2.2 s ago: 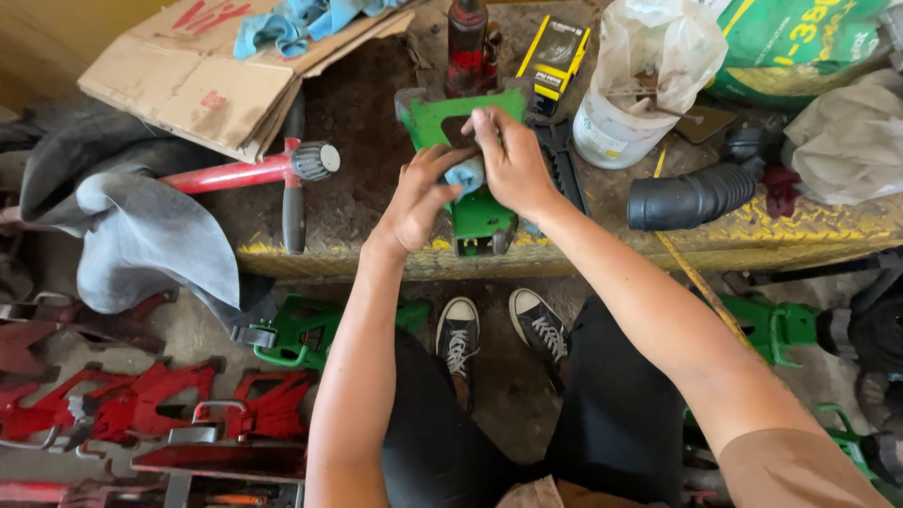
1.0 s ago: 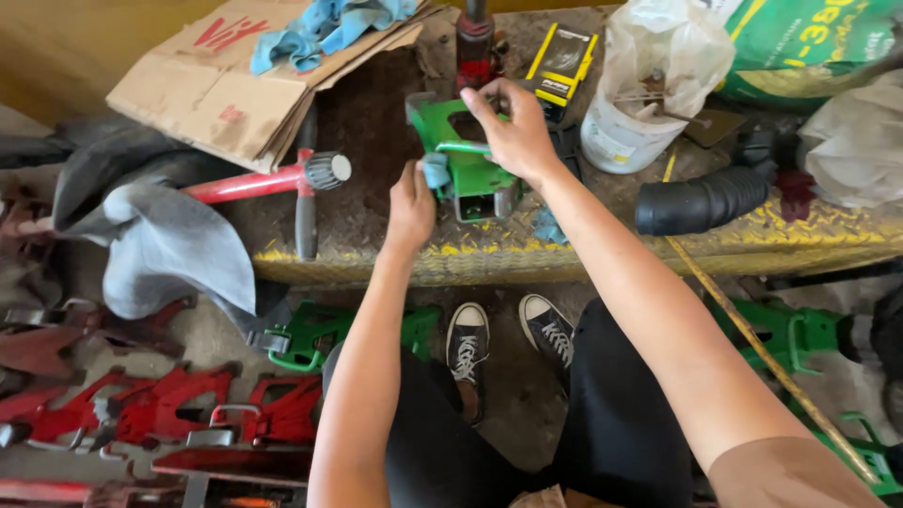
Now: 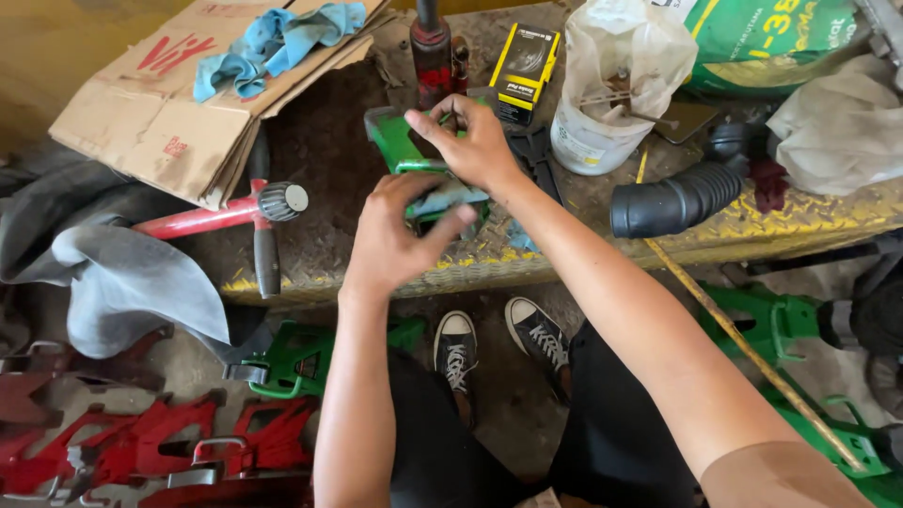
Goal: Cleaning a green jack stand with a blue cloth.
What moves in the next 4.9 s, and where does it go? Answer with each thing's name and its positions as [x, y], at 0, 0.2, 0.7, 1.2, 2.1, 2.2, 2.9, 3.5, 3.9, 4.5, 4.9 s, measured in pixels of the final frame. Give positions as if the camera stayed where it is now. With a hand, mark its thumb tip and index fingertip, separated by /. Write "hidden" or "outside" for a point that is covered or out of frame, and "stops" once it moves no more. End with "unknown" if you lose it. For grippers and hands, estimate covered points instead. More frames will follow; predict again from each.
blue wiping cloth: [446, 199] [455, 194] [447, 195] [475, 182] [472, 154] [477, 189] [469, 184] [477, 179] [479, 179] [474, 185] [488, 199]
left hand: [470, 216]/[450, 183] [482, 231]/[444, 176] [485, 234]/[414, 152] [488, 224]/[411, 142] [412, 170]/[415, 155] [412, 169]/[412, 160] [417, 166]/[396, 190] [420, 173]/[400, 207] stops
right hand: [414, 119]/[431, 128] [419, 132]/[437, 131] [447, 202]/[435, 187] [473, 201]/[465, 182] [478, 192]/[483, 175] [474, 200]/[479, 182] [475, 203]/[470, 175] [483, 198]/[479, 176] [493, 184]/[491, 158] [472, 196]/[467, 161] [480, 197]/[490, 165]

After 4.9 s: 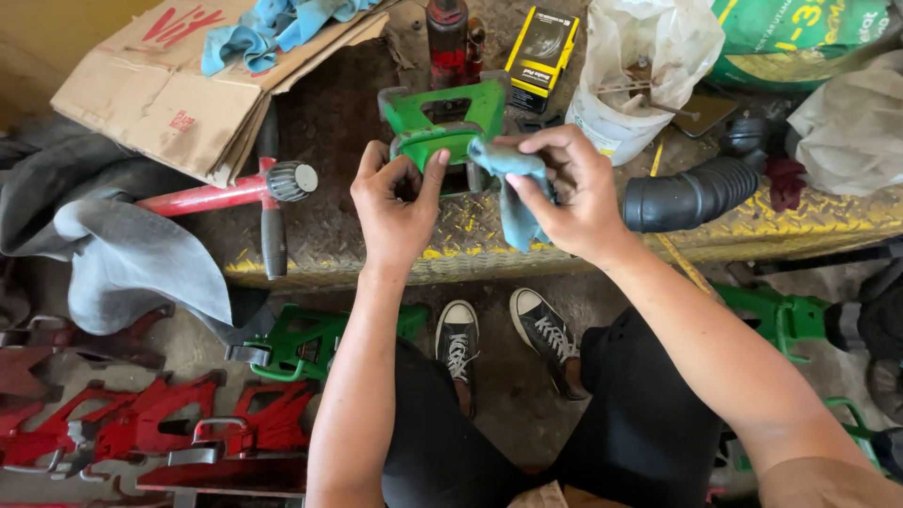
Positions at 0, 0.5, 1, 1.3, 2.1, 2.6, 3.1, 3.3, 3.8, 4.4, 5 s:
blue wiping cloth: [514, 181] [503, 142] [512, 140] [499, 168] [506, 128] [489, 140] [500, 148] [484, 172] [501, 152] [506, 148] [485, 129]
left hand: [443, 154]/[418, 186] [516, 215]/[416, 175] [477, 180]/[423, 179] [448, 158]/[426, 182] [438, 159]/[422, 174] [437, 156]/[419, 175] [438, 153]/[414, 184] [439, 155]/[412, 187] [438, 156]/[411, 188] [440, 160]/[417, 190] [436, 162]/[416, 204]
right hand: [505, 178]/[518, 144] [512, 157]/[533, 143] [514, 147]/[533, 130] [519, 175]/[519, 146] [519, 145]/[533, 131] [492, 173]/[494, 156] [496, 178]/[505, 153] [487, 196]/[497, 172] [497, 177]/[508, 153] [507, 168]/[512, 146] [500, 155]/[493, 129]

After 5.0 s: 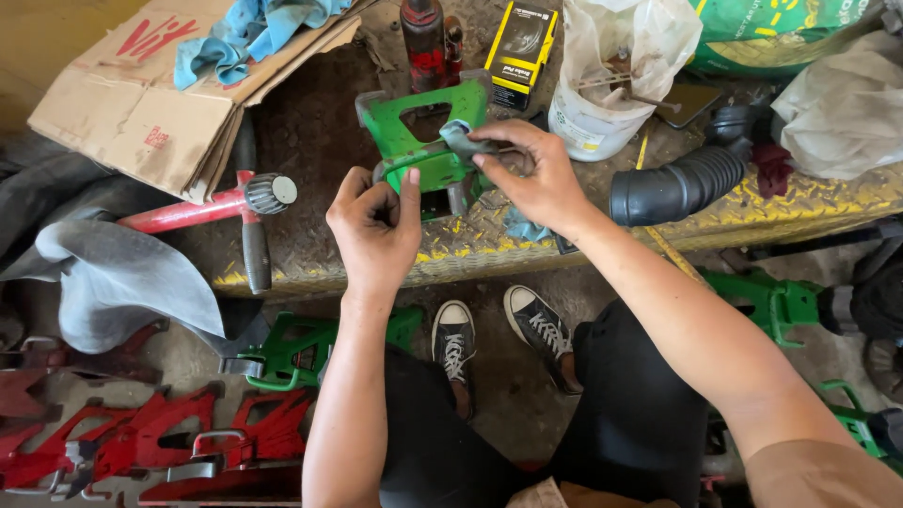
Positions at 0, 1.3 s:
green jack stand: [426, 145] [430, 164]
blue wiping cloth: [463, 138] [441, 170]
left hand: [414, 174]/[396, 216] [393, 185]/[386, 177]
right hand: [479, 163]/[471, 137] [450, 193]/[440, 169]

